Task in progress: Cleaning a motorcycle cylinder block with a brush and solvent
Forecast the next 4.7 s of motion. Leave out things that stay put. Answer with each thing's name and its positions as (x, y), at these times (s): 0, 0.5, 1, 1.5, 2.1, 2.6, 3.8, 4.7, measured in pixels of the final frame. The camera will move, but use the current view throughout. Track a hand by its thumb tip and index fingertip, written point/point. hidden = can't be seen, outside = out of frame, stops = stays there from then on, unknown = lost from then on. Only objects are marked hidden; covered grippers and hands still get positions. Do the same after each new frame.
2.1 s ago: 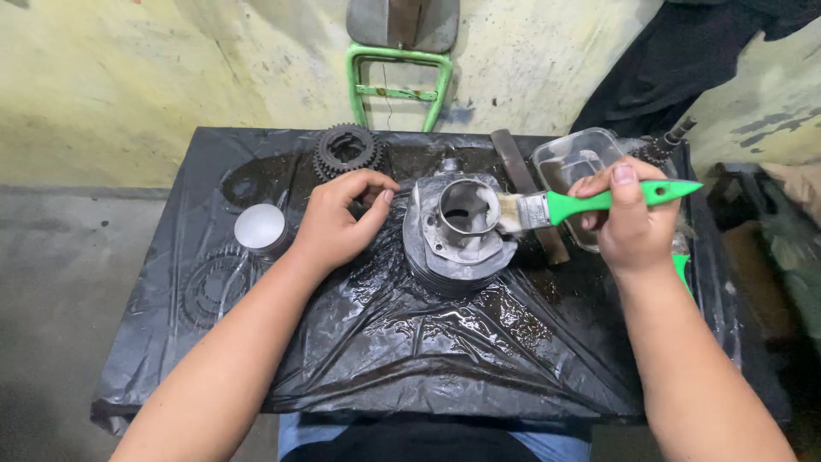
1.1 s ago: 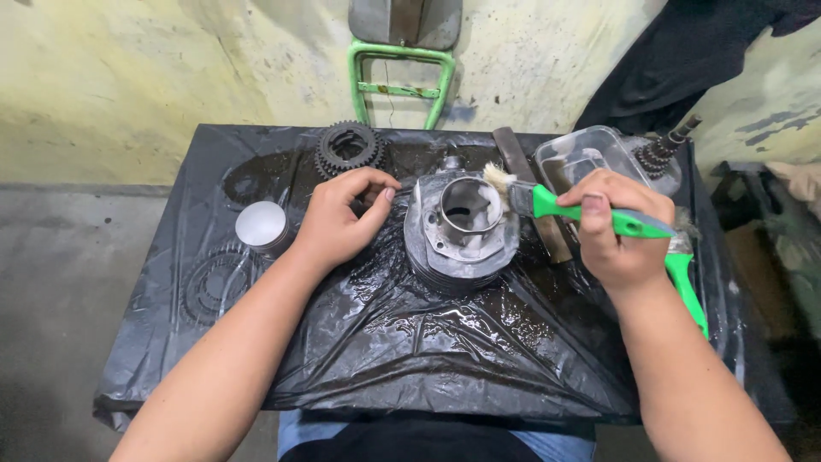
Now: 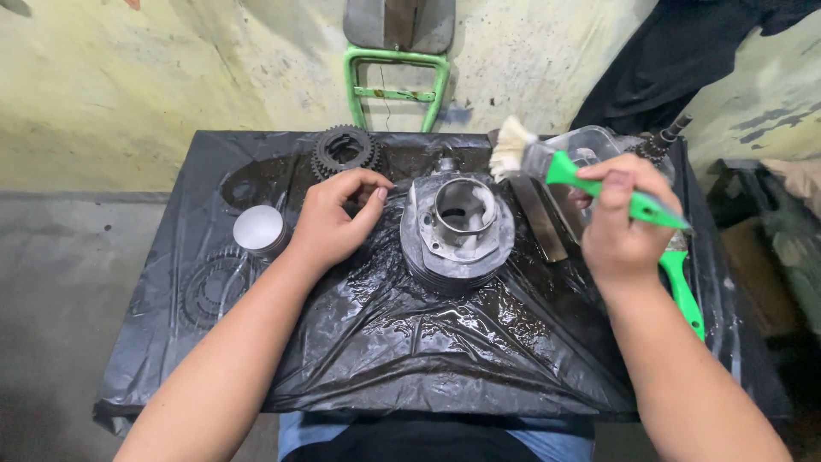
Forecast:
green-handled paintbrush with pale bristles: (580, 178) (559, 221) (587, 207) (585, 212) (586, 200) (549, 180) (568, 239) (541, 170)
right hand: (621, 169)/(588, 181) (592, 210)/(559, 221) (643, 185)/(595, 202) (631, 181)/(595, 210) (626, 162)/(593, 194) (565, 160)/(552, 173) (598, 186)/(573, 226) (567, 166)/(549, 167)

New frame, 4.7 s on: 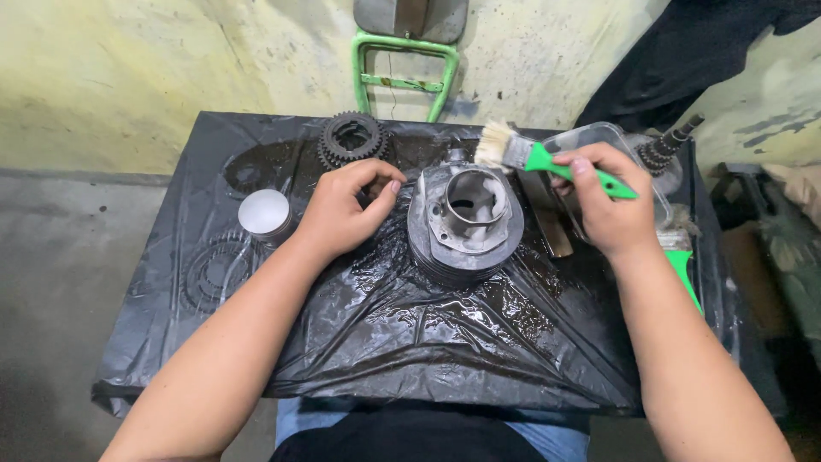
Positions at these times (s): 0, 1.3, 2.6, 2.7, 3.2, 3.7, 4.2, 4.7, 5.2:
green-handled paintbrush with pale bristles: (552, 163) (585, 163) (547, 171) (550, 168) (556, 163) (553, 164) (546, 165) (546, 174) (562, 164)
right hand: (579, 159)/(559, 160) (653, 139)/(603, 153) (591, 157)/(551, 163) (596, 156)/(557, 159) (609, 155)/(568, 156) (603, 156)/(564, 155) (596, 165)/(559, 162) (598, 167)/(558, 165) (618, 158)/(574, 160)

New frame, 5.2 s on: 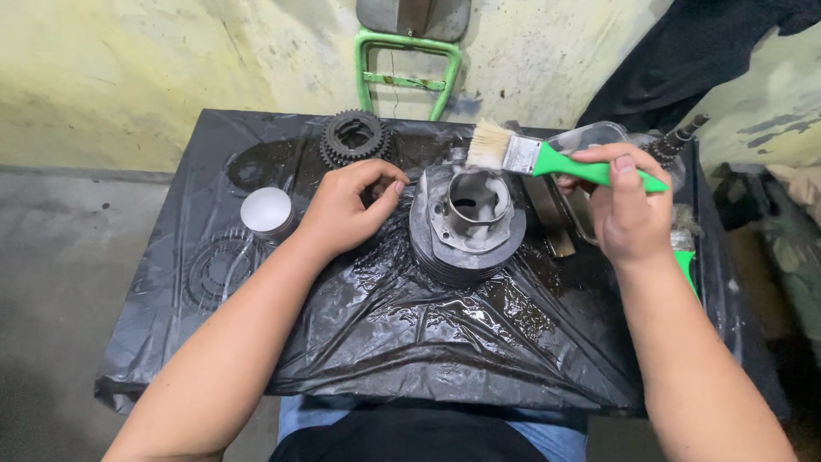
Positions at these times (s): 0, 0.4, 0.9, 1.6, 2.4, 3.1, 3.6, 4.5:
green-handled paintbrush with pale bristles: (564, 164) (566, 171) (577, 165) (577, 168) (568, 157) (520, 178) (511, 200) (572, 157)
right hand: (620, 158)/(577, 160) (619, 158)/(582, 166) (635, 155)/(596, 164) (634, 156)/(595, 164) (617, 176)/(596, 163) (545, 199)/(540, 187) (551, 217)/(532, 226) (634, 180)/(607, 162)

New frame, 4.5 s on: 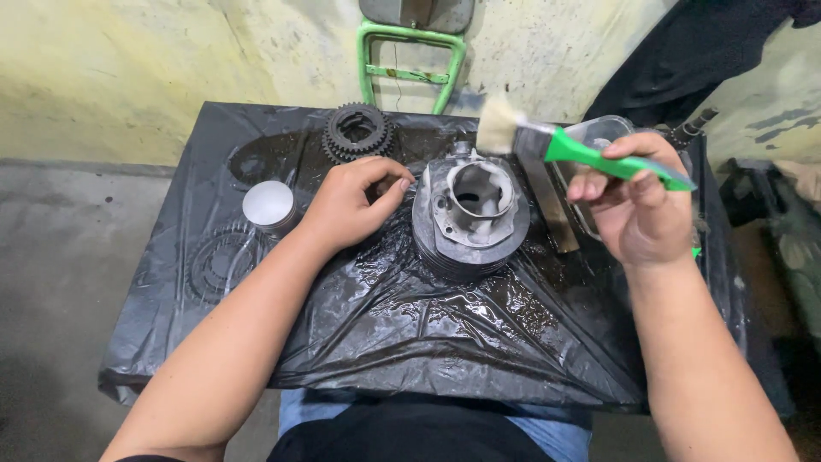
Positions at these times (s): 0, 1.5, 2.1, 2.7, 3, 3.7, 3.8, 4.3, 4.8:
green-handled paintbrush with pale bristles: (577, 151) (574, 143) (531, 152) (563, 143) (550, 145) (537, 149) (520, 154) (503, 147) (538, 141)
right hand: (641, 175)/(613, 156) (617, 146)/(615, 135) (583, 157)/(557, 145) (621, 148)/(598, 121) (603, 161)/(587, 134) (591, 150)/(563, 134) (572, 149)/(544, 137) (555, 140)/(523, 131) (603, 135)/(569, 125)

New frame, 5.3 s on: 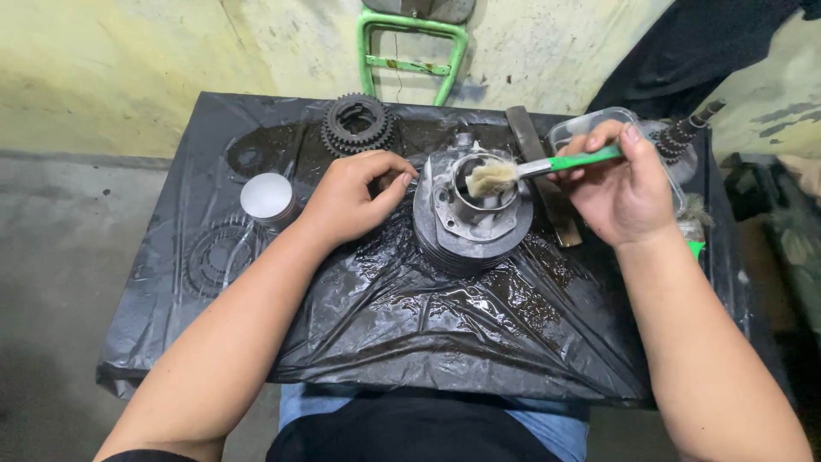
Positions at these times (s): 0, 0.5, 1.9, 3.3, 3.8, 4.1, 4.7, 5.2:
green-handled paintbrush with pale bristles: (552, 164) (604, 164) (517, 139) (577, 140) (594, 161) (608, 140) (606, 146) (582, 156)
right hand: (628, 131)/(595, 147) (666, 128)/(649, 146) (557, 139)/(541, 127) (637, 138)/(619, 129) (648, 112)/(633, 145) (690, 105)/(639, 140) (709, 131)/(639, 133) (640, 117)/(597, 137)

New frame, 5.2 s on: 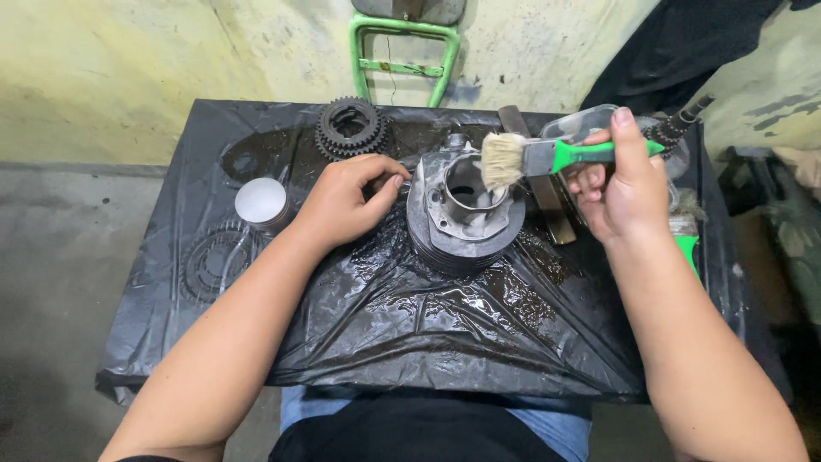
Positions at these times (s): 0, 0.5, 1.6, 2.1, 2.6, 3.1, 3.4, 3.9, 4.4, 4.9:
green-handled paintbrush with pale bristles: (572, 154) (591, 157) (591, 183) (588, 179) (599, 173) (598, 155) (600, 179) (595, 175) (599, 183) (597, 184)
right hand: (628, 114)/(587, 135) (657, 104)/(614, 145) (649, 120)/(612, 166) (643, 115)/(609, 159) (667, 113)/(617, 154) (637, 114)/(616, 143) (648, 126)/(618, 165) (636, 129)/(599, 163) (639, 145)/(607, 173) (635, 150)/(605, 175)

